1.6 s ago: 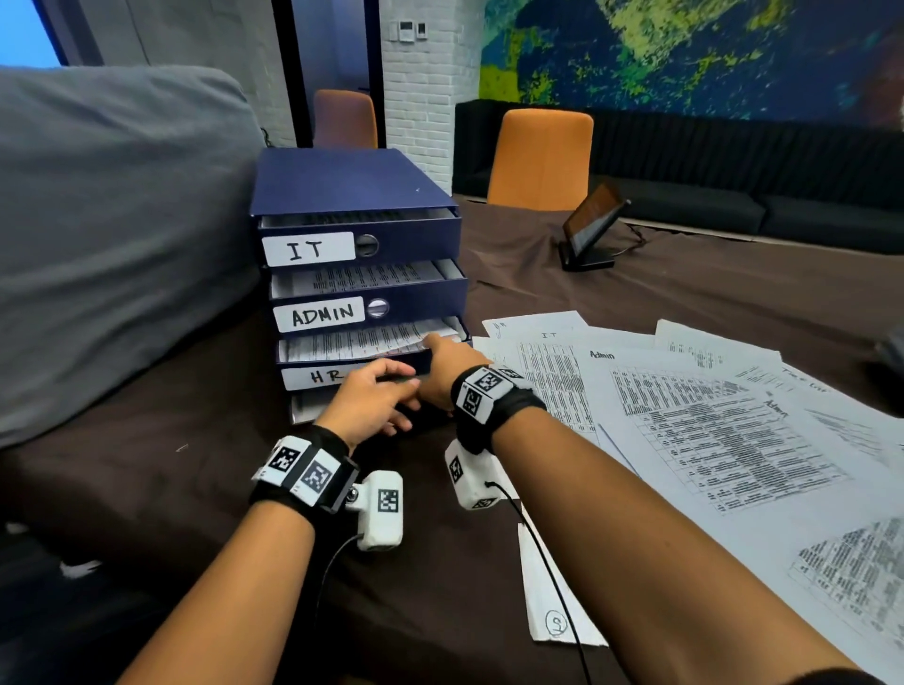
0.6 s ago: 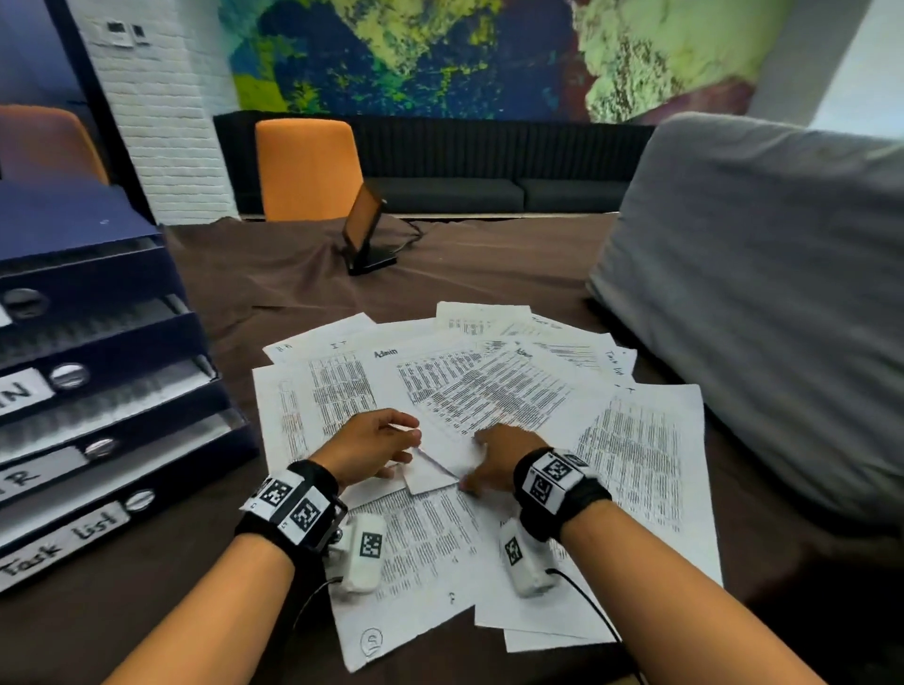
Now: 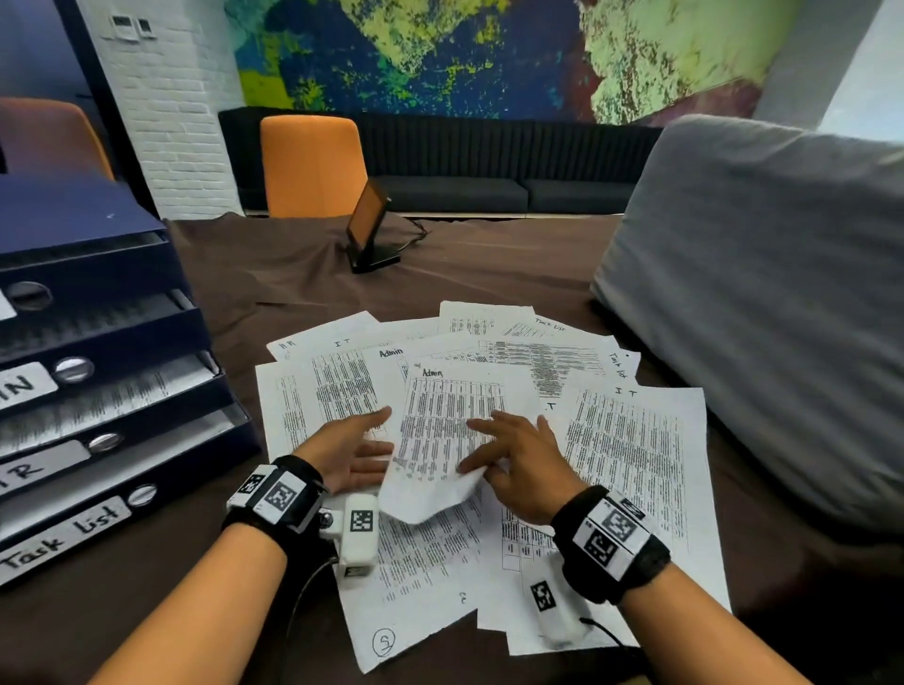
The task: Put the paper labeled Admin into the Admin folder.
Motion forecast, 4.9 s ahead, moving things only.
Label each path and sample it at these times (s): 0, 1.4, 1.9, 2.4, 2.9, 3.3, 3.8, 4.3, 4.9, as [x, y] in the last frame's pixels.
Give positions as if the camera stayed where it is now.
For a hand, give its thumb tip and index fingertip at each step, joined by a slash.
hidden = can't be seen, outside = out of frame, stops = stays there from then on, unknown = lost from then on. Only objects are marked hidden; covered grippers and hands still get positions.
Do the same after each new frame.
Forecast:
papers labeled Admin: [452, 431] [382, 418] [386, 417] [448, 464] [514, 431] [480, 428] [366, 424] [420, 392] [415, 366]
left hand: [396, 419]/[385, 436] [328, 449]/[328, 436] [335, 415]/[327, 425] [412, 456]/[377, 442] [382, 443]/[377, 440] [396, 404]/[390, 425] [326, 426]/[324, 416] [370, 399]/[370, 385] [367, 378]/[363, 371]
right hand: [487, 464]/[456, 468] [483, 431]/[535, 395] [499, 425]/[492, 428] [499, 454]/[518, 458] [593, 451]/[579, 449] [554, 457]/[542, 448] [477, 466]/[482, 454] [480, 431]/[478, 421] [489, 444]/[477, 433]

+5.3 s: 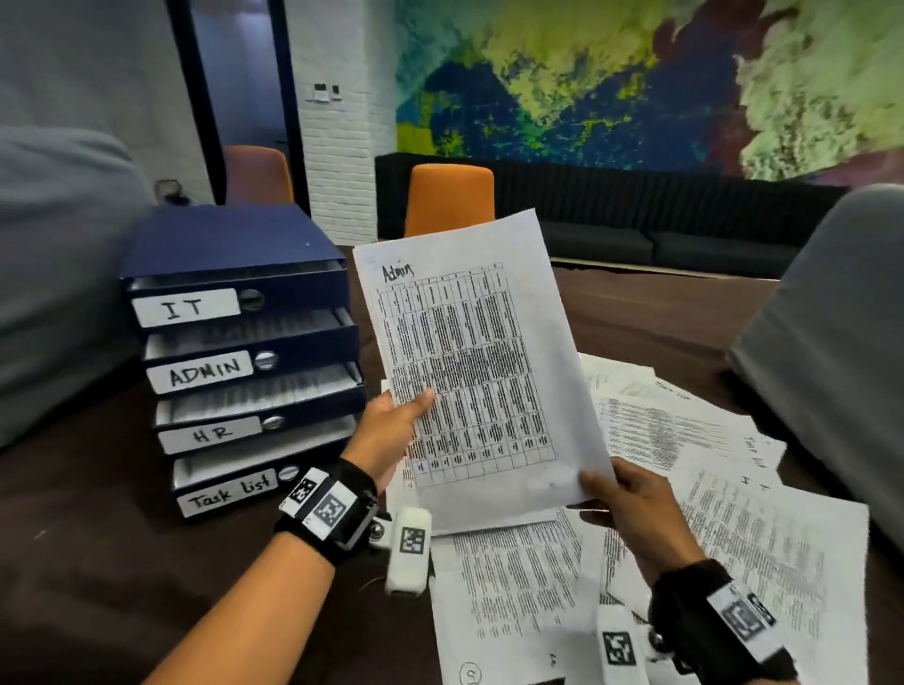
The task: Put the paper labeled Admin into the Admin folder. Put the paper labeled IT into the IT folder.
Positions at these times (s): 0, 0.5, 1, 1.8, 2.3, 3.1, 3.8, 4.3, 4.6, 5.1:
papers labeled Admin: [473, 370] [351, 422] [293, 426] [300, 348] [284, 326] [247, 334] [243, 333] [243, 333] [243, 333] hidden
papers labeled IT: [763, 551] [763, 551] [763, 551] [763, 551] [763, 551] [763, 551] [763, 551] [763, 551] [763, 551] [742, 546]
left hand: [433, 378]/[405, 380] [245, 374]/[263, 352] [177, 378]/[203, 371] [125, 331]/[185, 344] [113, 318]/[189, 314] [70, 366]/[110, 368] [200, 364]/[230, 366] [319, 386]/[332, 390] [480, 442]/[484, 451] [609, 519]/[592, 493]
right hand: [583, 471]/[573, 463] [490, 433]/[480, 400] [434, 404]/[421, 386] [426, 326]/[415, 320] [395, 298]/[388, 296] [300, 336]/[326, 311] [291, 377]/[303, 323] [370, 399]/[388, 364] [543, 483]/[559, 461] [604, 579]/[629, 543]

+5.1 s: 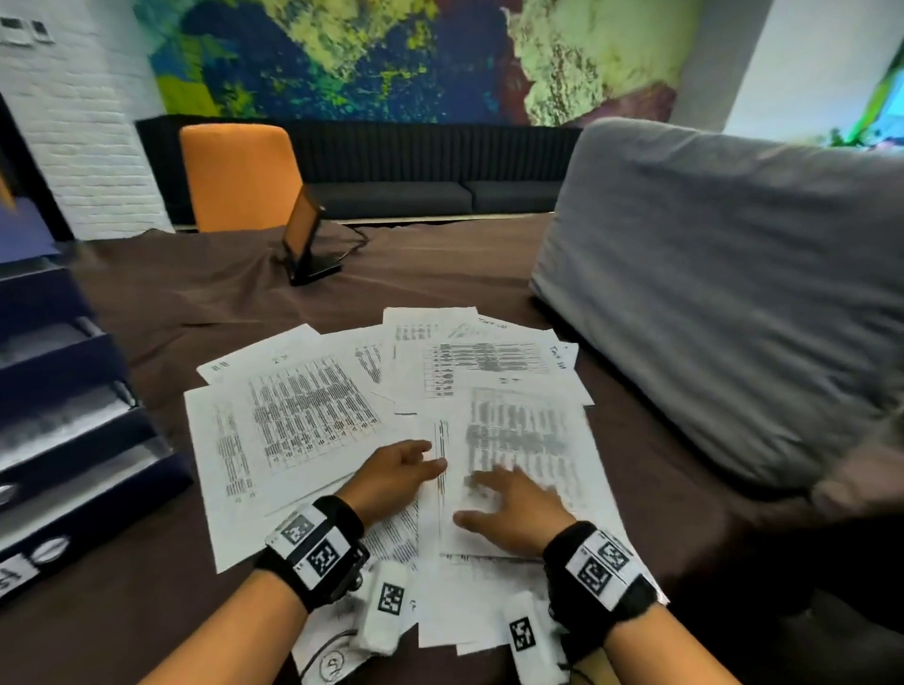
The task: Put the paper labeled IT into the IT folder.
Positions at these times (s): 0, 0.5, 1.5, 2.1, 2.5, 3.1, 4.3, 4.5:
papers labeled IT: [520, 449] [492, 462] [444, 415] [425, 416] [403, 449] [395, 463] [295, 453] [402, 480]
left hand: [445, 458]/[431, 440] [436, 465]/[419, 444] [359, 405]/[370, 422] [261, 377]/[281, 390] [333, 416]/[340, 431] [334, 422]/[333, 452] [307, 450]/[306, 402] [308, 452]/[283, 414]
right hand: [449, 513]/[469, 472] [530, 480]/[579, 441] [516, 420]/[512, 417] [510, 444]/[508, 436] [471, 465]/[468, 461] [458, 471]/[452, 474] [410, 426]/[422, 434] [478, 446]/[498, 453]

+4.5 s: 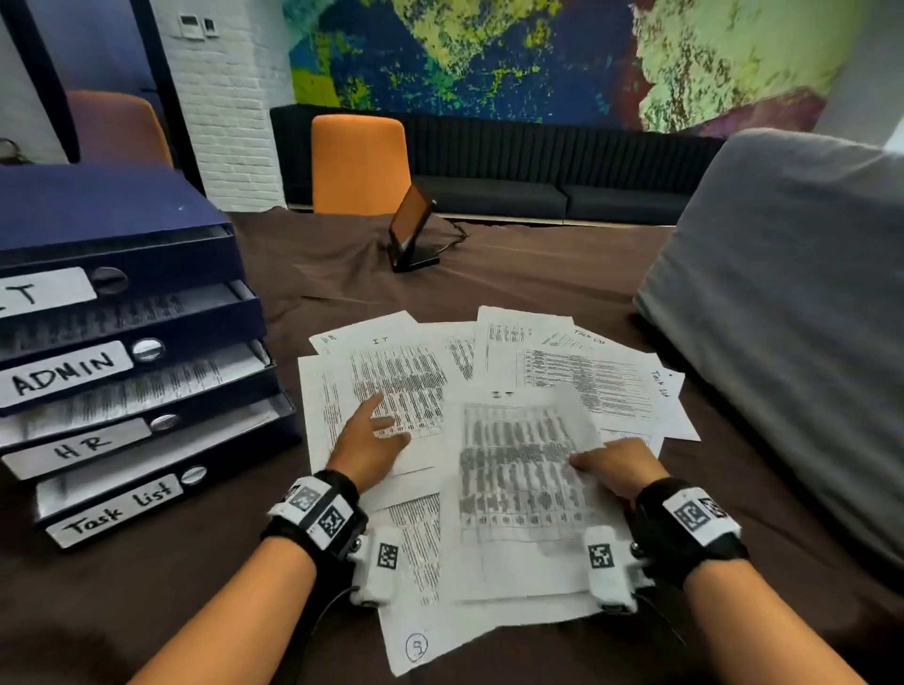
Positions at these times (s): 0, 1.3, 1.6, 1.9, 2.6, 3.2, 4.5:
papers labeled IT: [520, 483] [432, 431] [444, 431] [439, 439] [470, 443] [441, 384] [496, 318]
left hand: [405, 434]/[385, 393] [369, 478]/[366, 429] [365, 481]/[372, 436] [370, 488]/[373, 440] [367, 440]/[353, 441] [385, 404]/[387, 394] [410, 381]/[366, 319]
right hand: [569, 461]/[589, 473] [462, 423]/[482, 417] [501, 418]/[497, 415] [477, 414]/[493, 422] [543, 417]/[526, 402] [486, 389]/[497, 363] [527, 352]/[513, 350]

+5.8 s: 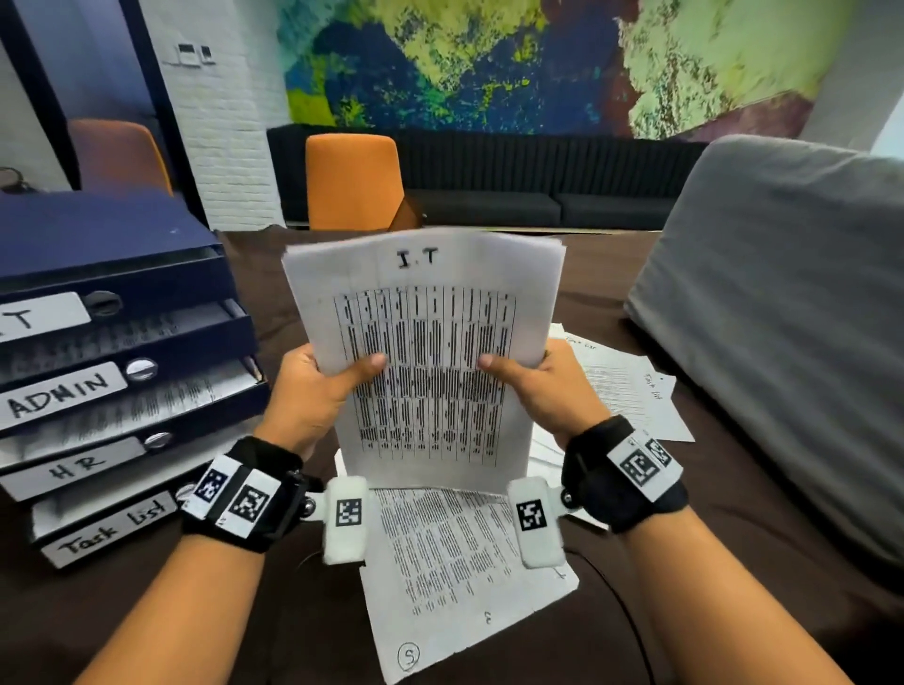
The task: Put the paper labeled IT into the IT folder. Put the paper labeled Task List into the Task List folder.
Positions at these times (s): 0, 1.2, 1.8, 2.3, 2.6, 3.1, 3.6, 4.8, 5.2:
papers labeled IT: [427, 364] [362, 344] [247, 387] [183, 373] [124, 383] [128, 368] [86, 361] [61, 277] hidden
left hand: [378, 359]/[372, 338] [318, 374]/[318, 363] [113, 402]/[111, 356] outside outside outside outside [5, 315]/outside [110, 334]/[66, 273]
right hand: [480, 361]/[479, 350] [486, 409]/[480, 408] [344, 359]/[332, 344] [298, 297]/[276, 298] [253, 274]/[230, 272] [256, 314]/[235, 315] [230, 265]/[203, 266] [135, 288]/[163, 232] [116, 340]/[107, 265]

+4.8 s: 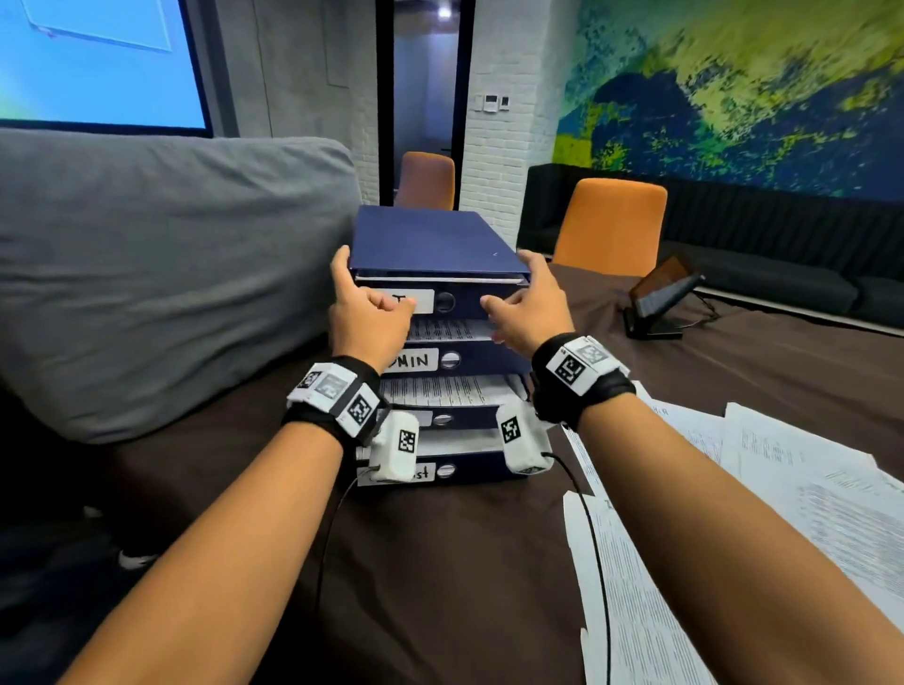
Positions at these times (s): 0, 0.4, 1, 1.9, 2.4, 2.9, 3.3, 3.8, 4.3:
papers labeled Task List: [847, 537] [847, 537] [847, 537] [847, 537] [847, 589] [851, 578] outside [886, 632] outside
left hand: [404, 298]/[353, 253] [446, 327]/[433, 275] [585, 341]/[566, 299] [802, 511]/[781, 483] [834, 535]/[767, 474] [819, 494]/[793, 482] [853, 460]/[833, 464] [829, 535]/[786, 526] [783, 516]/[725, 467]
right hand: [480, 299]/[509, 258] [449, 333]/[461, 275] [577, 378]/[593, 341] [820, 584]/[837, 583] outside outside outside outside outside

